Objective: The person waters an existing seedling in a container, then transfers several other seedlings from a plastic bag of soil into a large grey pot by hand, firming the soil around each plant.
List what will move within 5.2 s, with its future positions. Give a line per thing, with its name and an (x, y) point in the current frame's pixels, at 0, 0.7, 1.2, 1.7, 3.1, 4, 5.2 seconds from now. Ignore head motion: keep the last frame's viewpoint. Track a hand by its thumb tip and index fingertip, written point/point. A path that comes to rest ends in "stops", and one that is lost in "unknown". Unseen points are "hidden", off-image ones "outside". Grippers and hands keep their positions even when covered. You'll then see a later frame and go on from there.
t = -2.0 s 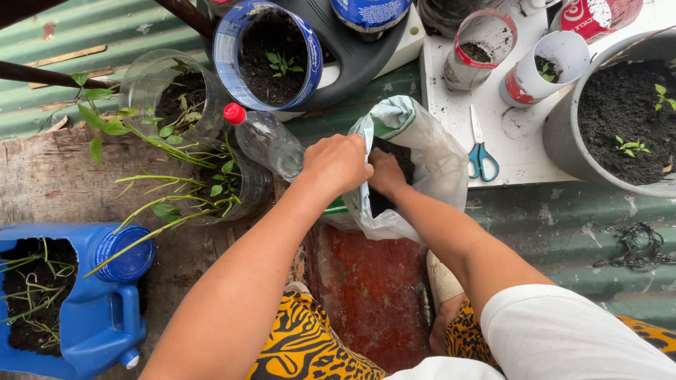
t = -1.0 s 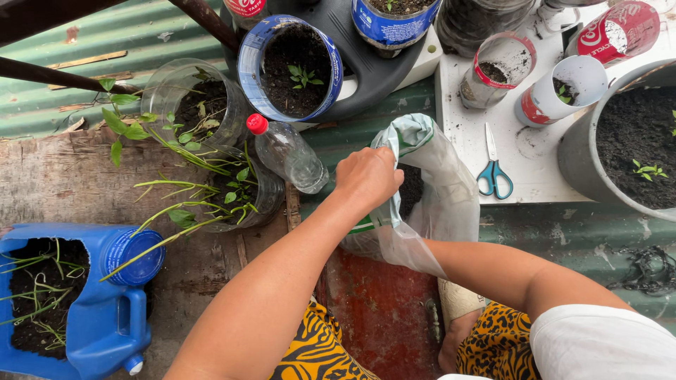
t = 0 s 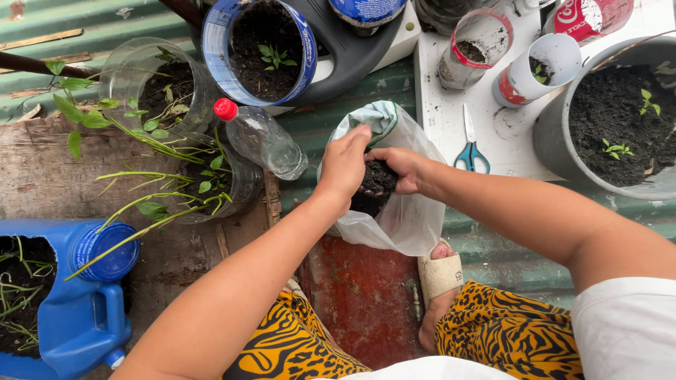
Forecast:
translucent plastic bag of soil: (386, 179) (385, 151) stops
clump of dark soil: (377, 177) (424, 153) (619, 89) (607, 94) hidden hidden hidden
left hand: (369, 130)/(373, 131) (399, 150)/(418, 137) (582, 67)/(600, 66) (615, 51)/(591, 73) (620, 74)/(578, 102) (628, 85)/(590, 102) (609, 138)/(596, 112)
right hand: (365, 155)/(359, 165) (429, 122)/(421, 127) (661, 58)/(644, 59) (629, 65)/(614, 67) (653, 115)/(640, 110) (674, 144)/(651, 129) outside/(635, 176)

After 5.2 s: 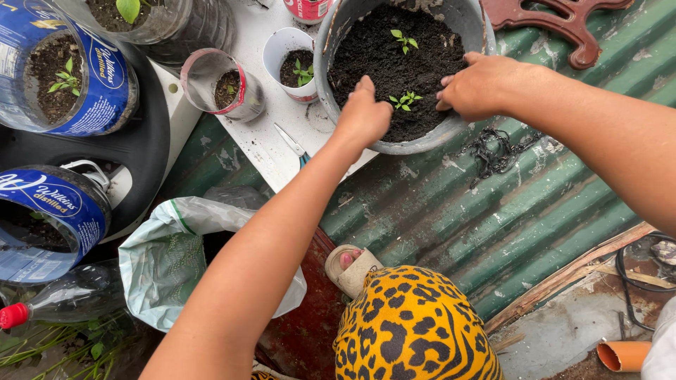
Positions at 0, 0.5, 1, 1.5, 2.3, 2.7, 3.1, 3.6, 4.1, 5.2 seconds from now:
translucent plastic bag of soil: (201, 255) (201, 255) (201, 255) (201, 255) (201, 255) (205, 262) (197, 250) (214, 257) (195, 271) (202, 282)
left hand: (386, 101)/(367, 78) (387, 95)/(389, 96) (392, 66)/(376, 55) (354, 70)/(337, 32) (173, 307)/(116, 304) (165, 294)/(162, 303) (150, 298)/(139, 317) (184, 298)/(172, 298) (184, 296)/(160, 323) (186, 267)/(171, 287)
right hand: (466, 100)/(440, 107) (444, 130)/(417, 128) (434, 78)/(411, 62) (433, 45)/(396, 27) (274, 253)/(293, 212) (262, 237)/(271, 236) (263, 212)/(279, 214) (239, 220)/(236, 219) (219, 221)/(225, 195) (212, 285)/(214, 292)

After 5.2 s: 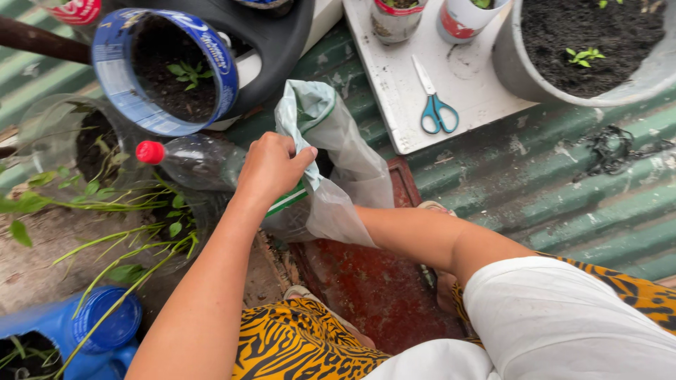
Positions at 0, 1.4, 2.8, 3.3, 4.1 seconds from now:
translucent plastic bag of soil: (327, 169) (309, 169) stops
clump of dark soil: hidden (309, 180) (614, 45) (624, 48) (665, 46)
left hand: (313, 151)/(288, 167) (273, 188)/(290, 168) (558, 24)/(578, 26) (575, 37)/(592, 43) (580, 93)/(589, 103)
right hand: (294, 194)/(289, 203) (311, 157)/(301, 163) (652, 6)/(625, 12) (649, 10)/(624, 19) (638, 34)/(624, 46)

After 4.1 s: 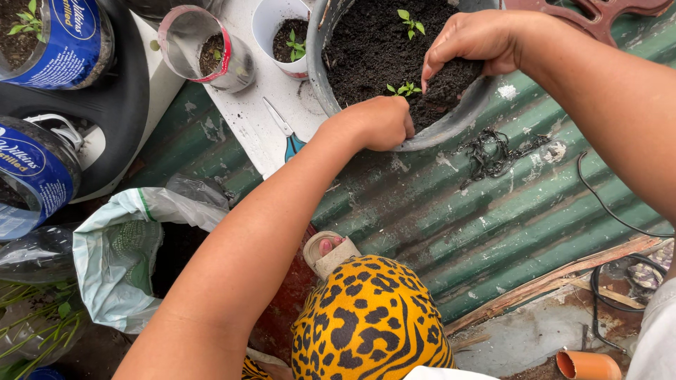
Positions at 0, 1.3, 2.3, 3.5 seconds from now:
clump of dark soil: (456, 74) (454, 73) (407, 33) outside
left hand: (394, 132)/(412, 135) (405, 141)/(433, 120) (364, 126)/(377, 108) (351, 66)/(348, 48)
right hand: (430, 66)/(424, 77) (434, 94)/(430, 97) (390, 53)/(385, 49) outside

